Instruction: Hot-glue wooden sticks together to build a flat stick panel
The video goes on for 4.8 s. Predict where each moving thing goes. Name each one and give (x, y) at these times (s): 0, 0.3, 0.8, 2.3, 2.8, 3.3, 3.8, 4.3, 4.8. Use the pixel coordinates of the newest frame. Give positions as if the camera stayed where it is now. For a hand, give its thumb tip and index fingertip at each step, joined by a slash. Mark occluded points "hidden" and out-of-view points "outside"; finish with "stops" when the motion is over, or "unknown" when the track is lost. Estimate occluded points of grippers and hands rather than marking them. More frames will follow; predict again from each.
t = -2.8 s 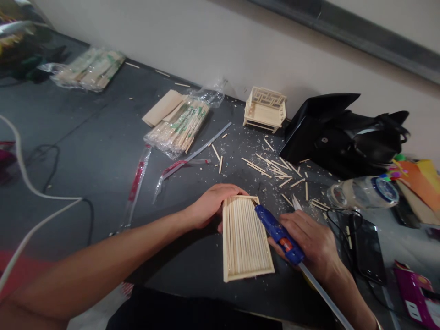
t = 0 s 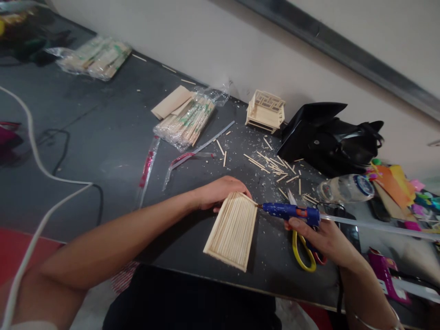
flat wooden stick panel: (232, 231) (233, 231) (237, 228) (248, 223) (245, 224) (246, 222) (246, 218) (252, 205) (278, 178)
blue hot glue gun: (291, 213) (293, 215) (290, 213) (276, 206) (282, 206) (297, 208) (297, 199) (321, 200) (336, 207)
left hand: (247, 193)/(251, 204) (247, 192)/(252, 203) (246, 190)/(251, 198) (245, 190)/(253, 191) (244, 190)/(253, 193) (245, 188)/(255, 191) (244, 183)/(254, 185) (245, 173)/(253, 173) (257, 176)/(259, 167)
right hand: (286, 218)/(291, 233) (287, 221)/(291, 235) (283, 219)/(287, 231) (269, 211)/(269, 221) (275, 209)/(273, 220) (287, 212)/(279, 223) (287, 204)/(278, 218) (303, 207)/(291, 214) (315, 211)/(310, 211)

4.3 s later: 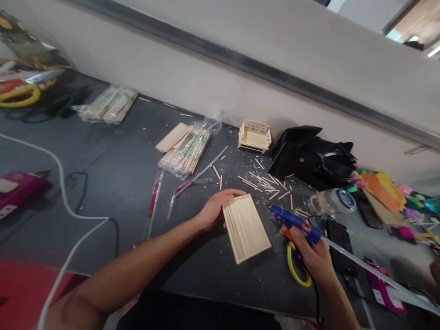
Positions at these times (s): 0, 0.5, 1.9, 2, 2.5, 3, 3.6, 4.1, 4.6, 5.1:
flat wooden stick panel: (246, 227) (265, 203) (284, 202) (284, 203) (280, 207) (276, 208) (274, 219) (276, 219) (273, 223) (274, 228)
blue hot glue gun: (296, 224) (313, 225) hidden hidden (306, 240) stops
left hand: (238, 198)/(246, 196) (246, 204)/(249, 193) (267, 211)/(263, 201) (268, 213)/(264, 203) (264, 217)/(258, 209) (265, 223)/(257, 211) (264, 231)/(256, 221) (263, 231)/(255, 221) (266, 240)/(257, 227) (271, 249)/(264, 231)
right hand: (288, 227)/(281, 232) (303, 228)/(300, 227) (294, 231)/(293, 220) (283, 227)/(281, 217) (321, 232)/(312, 243) (285, 228)/(279, 235) (300, 211)/(296, 214) (322, 204)/(316, 223) (292, 212)/(289, 212) (295, 212)/(289, 215)

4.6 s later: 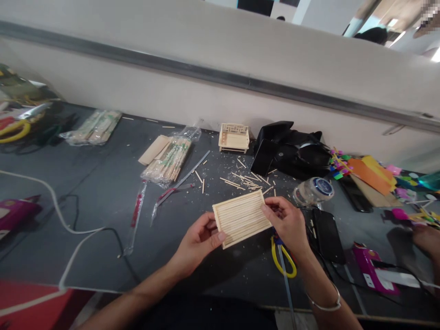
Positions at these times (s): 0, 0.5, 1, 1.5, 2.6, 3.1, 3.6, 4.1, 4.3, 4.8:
flat wooden stick panel: (243, 218) (243, 222) (243, 224) (242, 221) (228, 231) (226, 231) (225, 230) (226, 235) stops
left hand: (229, 234)/(226, 224) (233, 242)/(231, 226) (232, 243)/(230, 227) (231, 240)/(230, 224) (226, 198)/(252, 224) (225, 199)/(247, 232) (225, 198)/(247, 229) (231, 208)/(245, 236) stops
right hand: (262, 205)/(262, 206) (266, 205)/(262, 209) (262, 204)/(262, 207) (265, 204)/(262, 205) (243, 212)/(242, 207) (245, 212)/(239, 212) (247, 212)/(242, 209) (246, 214)/(241, 216) (247, 214)/(242, 217) (247, 214)/(244, 219)

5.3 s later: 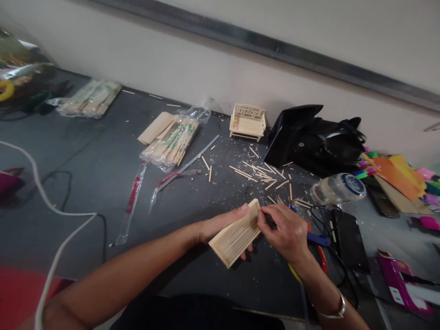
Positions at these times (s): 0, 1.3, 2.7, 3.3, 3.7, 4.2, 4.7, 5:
flat wooden stick panel: (236, 234) (236, 232) (232, 222) (233, 227) (232, 225) (229, 215) (231, 222) (233, 224)
left hand: (247, 202)/(256, 238) (244, 196)/(260, 232) (241, 191)/(262, 204) (242, 197)/(257, 228) (241, 193)/(261, 221) (235, 185)/(261, 197) (240, 194)/(262, 211) (245, 197)/(257, 226)
right hand: (262, 210)/(260, 213) (263, 210)/(260, 215) (260, 218)/(256, 229) (260, 211)/(254, 209) (261, 211)/(255, 212) (262, 214)/(258, 217) (261, 211)/(253, 206) (260, 210)/(254, 210)

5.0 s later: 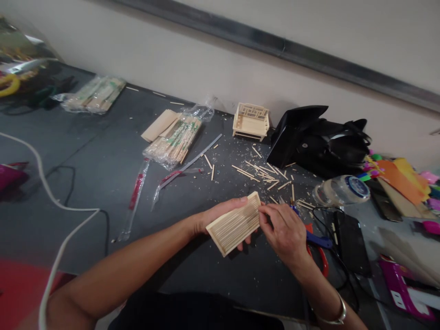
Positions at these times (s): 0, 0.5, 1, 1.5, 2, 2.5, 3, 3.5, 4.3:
flat wooden stick panel: (235, 224) (233, 219) (233, 211) (235, 202) (235, 198) (236, 197) (236, 198) (235, 196) (244, 207)
left hand: (248, 196)/(260, 226) (241, 188)/(265, 199) (235, 182)/(260, 189) (228, 176)/(259, 196) (225, 173)/(258, 188) (225, 174)/(257, 185) (225, 174)/(257, 186) (224, 174)/(255, 183) (235, 183)/(252, 194)
right hand: (263, 210)/(256, 209) (263, 212)/(258, 218) (264, 216)/(259, 221) (255, 226)/(247, 228) (250, 233)/(243, 233) (251, 226)/(247, 217) (246, 228)/(243, 210) (243, 230)/(237, 225) (256, 222)/(262, 198)

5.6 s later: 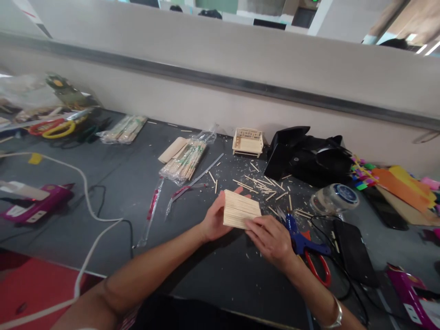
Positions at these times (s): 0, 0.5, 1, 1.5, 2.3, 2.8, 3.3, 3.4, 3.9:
flat wooden stick panel: (242, 211) (244, 204) (247, 228) (252, 223) (186, 206) (176, 214) (221, 220) (230, 224) (245, 218)
left hand: (227, 194)/(244, 189) (230, 199)/(253, 197) (232, 195)/(263, 224) (234, 192)/(261, 211) (154, 195)/(174, 183) (148, 203)/(163, 196) (214, 208)/(215, 200) (226, 213)/(224, 206) (231, 214)/(232, 212)
right hand: (251, 228)/(242, 221) (259, 216)/(256, 216) (243, 217)/(241, 220) (310, 254)/(303, 275) (194, 283)/(207, 231) (169, 291)/(183, 234) (253, 246)/(249, 249) (264, 228)/(262, 226) (263, 226)/(261, 225)

